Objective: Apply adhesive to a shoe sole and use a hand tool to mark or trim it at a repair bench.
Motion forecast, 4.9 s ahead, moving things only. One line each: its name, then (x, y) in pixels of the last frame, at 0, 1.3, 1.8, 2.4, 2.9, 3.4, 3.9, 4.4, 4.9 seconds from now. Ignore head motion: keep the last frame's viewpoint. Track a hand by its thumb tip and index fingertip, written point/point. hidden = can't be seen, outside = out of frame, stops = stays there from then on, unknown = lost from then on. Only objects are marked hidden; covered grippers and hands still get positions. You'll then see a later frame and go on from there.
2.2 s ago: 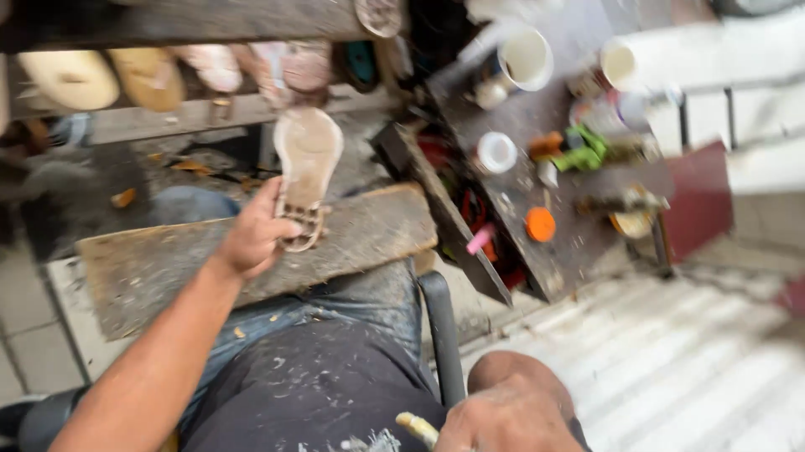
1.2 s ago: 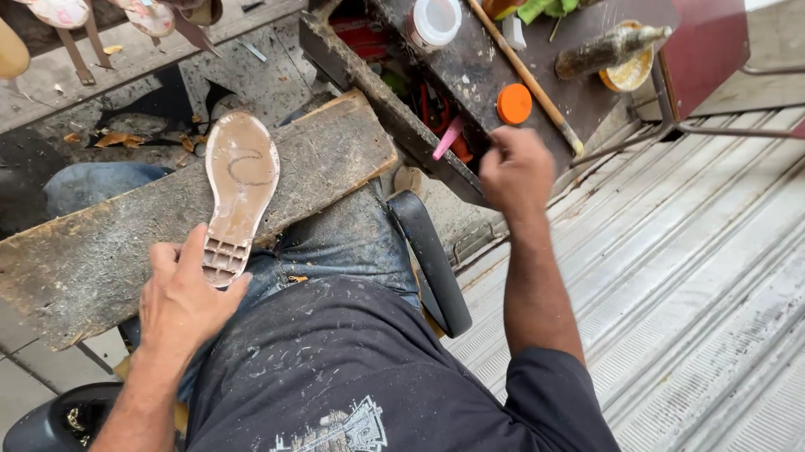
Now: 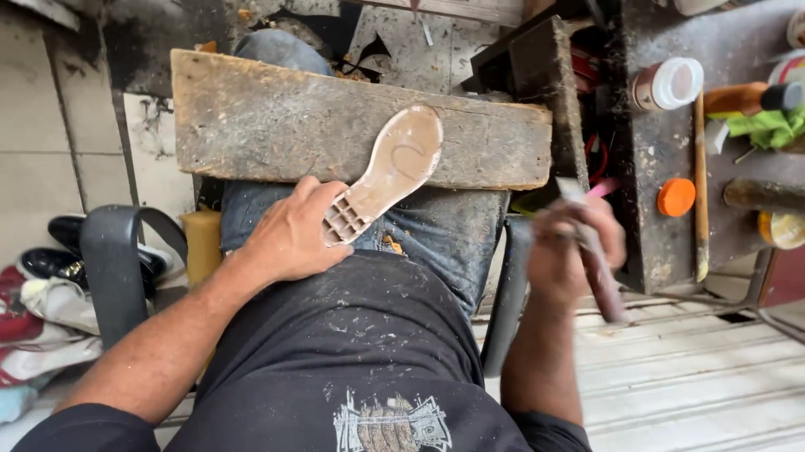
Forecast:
beige shoe sole: (387, 173) (375, 192) (376, 190) (370, 190) (364, 190) (365, 189) (367, 190) (374, 179) (368, 185)
knife with dark red handle: (594, 257) (415, 167) (421, 164) (422, 195) (377, 258) (377, 257) (369, 270) (420, 256) (465, 157)
left hand: (344, 252)/(344, 189) (347, 238)/(363, 190) (344, 239)/(362, 190) (335, 239)/(358, 195) (286, 188)/(360, 198) (286, 187)/(353, 204) (294, 186)/(354, 206) (346, 210)/(362, 203) (347, 228)/(335, 186)
right hand: (568, 224)/(578, 217) (391, 158)/(387, 157) (403, 149)/(401, 150) (387, 197)/(387, 198) (348, 239)/(352, 244) (335, 247)/(342, 249) (329, 263)/(337, 264) (384, 237)/(389, 242) (432, 153)/(442, 150)

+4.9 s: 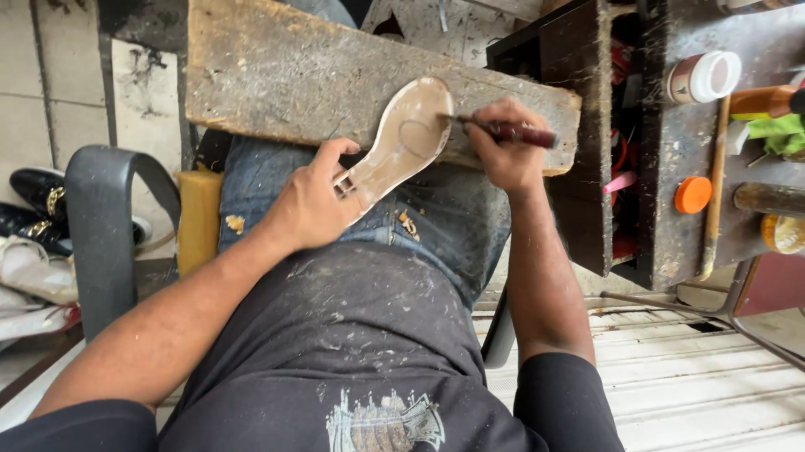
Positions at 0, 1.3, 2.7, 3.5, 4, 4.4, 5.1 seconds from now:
beige shoe sole: (395, 151) (401, 111) (438, 110) (445, 95) (443, 91) (453, 93) (471, 105)
knife with dark red handle: (501, 129) (498, 202) (483, 113) (421, 152) (428, 140) (449, 133) (557, 131)
left hand: (369, 195)/(359, 149) (410, 167)/(383, 107) (391, 150)/(380, 108) (394, 149)/(369, 67) (387, 147)/(369, 74) (386, 149)/(401, 69) (466, 138)/(475, 103)
right hand: (465, 122)/(477, 119) (463, 188)/(470, 195) (449, 99)/(451, 96) (391, 137)/(394, 136) (398, 136)/(403, 135) (427, 117)/(428, 117) (529, 102)/(537, 105)

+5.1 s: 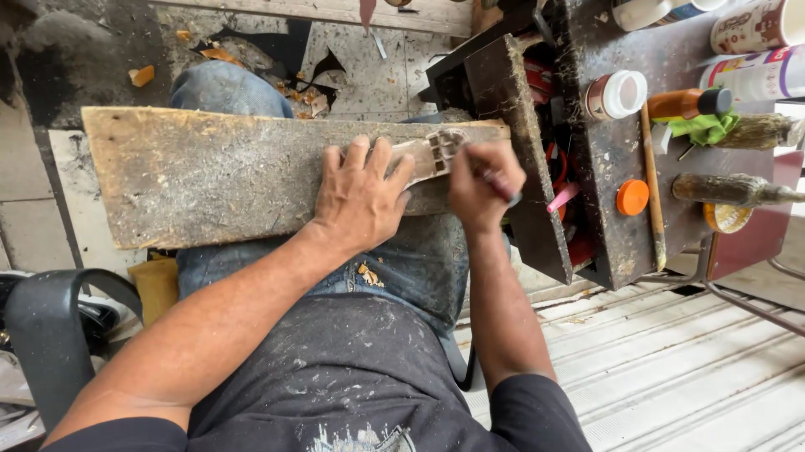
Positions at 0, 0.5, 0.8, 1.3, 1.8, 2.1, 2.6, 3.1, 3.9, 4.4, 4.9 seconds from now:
beige shoe sole: (402, 163) (410, 161) (405, 170) (397, 165) (397, 170) (394, 174) (374, 140) (411, 124) (442, 130) (450, 133) (453, 162)
knife with dark red handle: (488, 175) (509, 167) (531, 162) (519, 189) (519, 167) (549, 142) (545, 180) (531, 190) (535, 163) (532, 155) (530, 194)
left hand: (404, 194)/(406, 161) (408, 195)/(408, 164) (404, 195)/(404, 166) (431, 157)/(448, 144) (433, 169)/(450, 136) (430, 169)/(452, 143) (420, 165)/(452, 169) (437, 215)/(430, 186) (445, 217)/(432, 192) (441, 207)/(434, 185) (416, 239)/(424, 213)
right hand: (458, 149)/(465, 154) (482, 144)/(490, 148) (502, 143)/(505, 148) (481, 176)/(492, 175) (494, 162)/(498, 156) (508, 149)/(512, 145) (492, 182)/(502, 184) (489, 198)/(496, 199) (494, 173)/(497, 174) (488, 171)/(492, 170) (486, 192)/(495, 192)

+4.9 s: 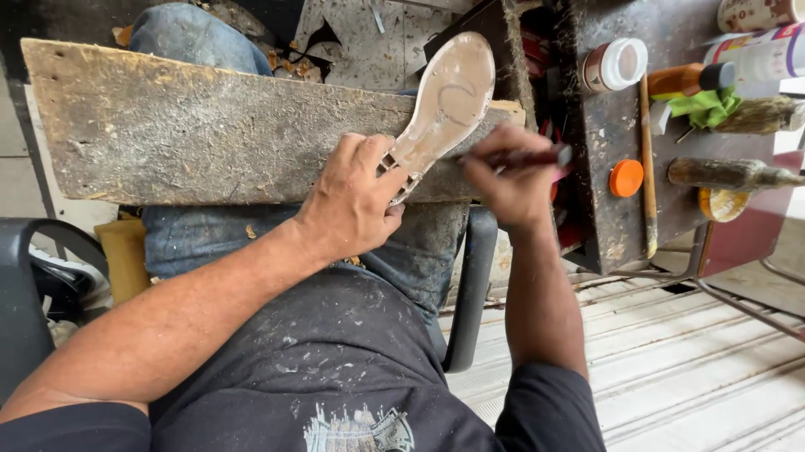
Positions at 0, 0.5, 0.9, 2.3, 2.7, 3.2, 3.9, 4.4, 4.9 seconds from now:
beige shoe sole: (436, 119) (439, 117) (440, 121) (430, 144) (385, 146) (366, 150) (361, 152) (360, 145) (361, 152)
knife with dark red handle: (516, 158) (530, 180) (479, 220) (652, 202) (638, 213) stops
pink-handled brush: (561, 170) (561, 170) (561, 170) (561, 170) (544, 181) (493, 158) (422, 194) (462, 92) (371, 245)
left hand: (394, 202)/(402, 173) (395, 198)/(392, 180) (385, 203)/(385, 187) (404, 192)/(419, 148) (349, 195)/(372, 135) (308, 198)/(316, 155) (314, 202)/(304, 164) (318, 199)/(303, 168) (306, 201)/(298, 164)
right hand: (470, 155)/(479, 154) (483, 159)/(496, 165) (455, 174)/(458, 188) (638, 215)/(668, 211) (555, 174)/(552, 176) (474, 164)/(498, 177) (429, 196)/(422, 222) (448, 96)/(442, 111) (382, 233)/(387, 235)

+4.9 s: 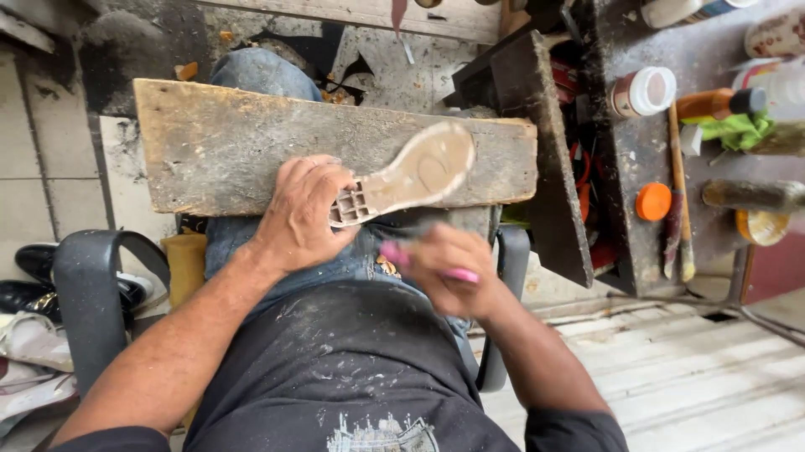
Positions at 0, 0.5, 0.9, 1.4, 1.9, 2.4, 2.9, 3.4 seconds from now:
beige shoe sole: (405, 177) (350, 221) (364, 239) (361, 246) (355, 236) (362, 241) (374, 248) (367, 225)
pink-handled brush: (415, 261) (448, 225) (523, 195) (554, 163) (445, 312) (441, 320) (436, 292) (492, 237)
left hand: (353, 222)/(350, 188) (348, 140)/(396, 157) (375, 170)/(417, 161) (371, 178)/(412, 173) (362, 172)/(402, 164) (370, 183)/(409, 171) (393, 183)/(429, 174) (344, 182)/(404, 189)
right hand: (427, 250)/(433, 251) (430, 243)/(452, 262) (487, 221)/(500, 232) (533, 171)/(551, 197) (485, 328)/(462, 327) (443, 348)/(437, 356) (443, 292)/(439, 311) (468, 239)/(485, 256)

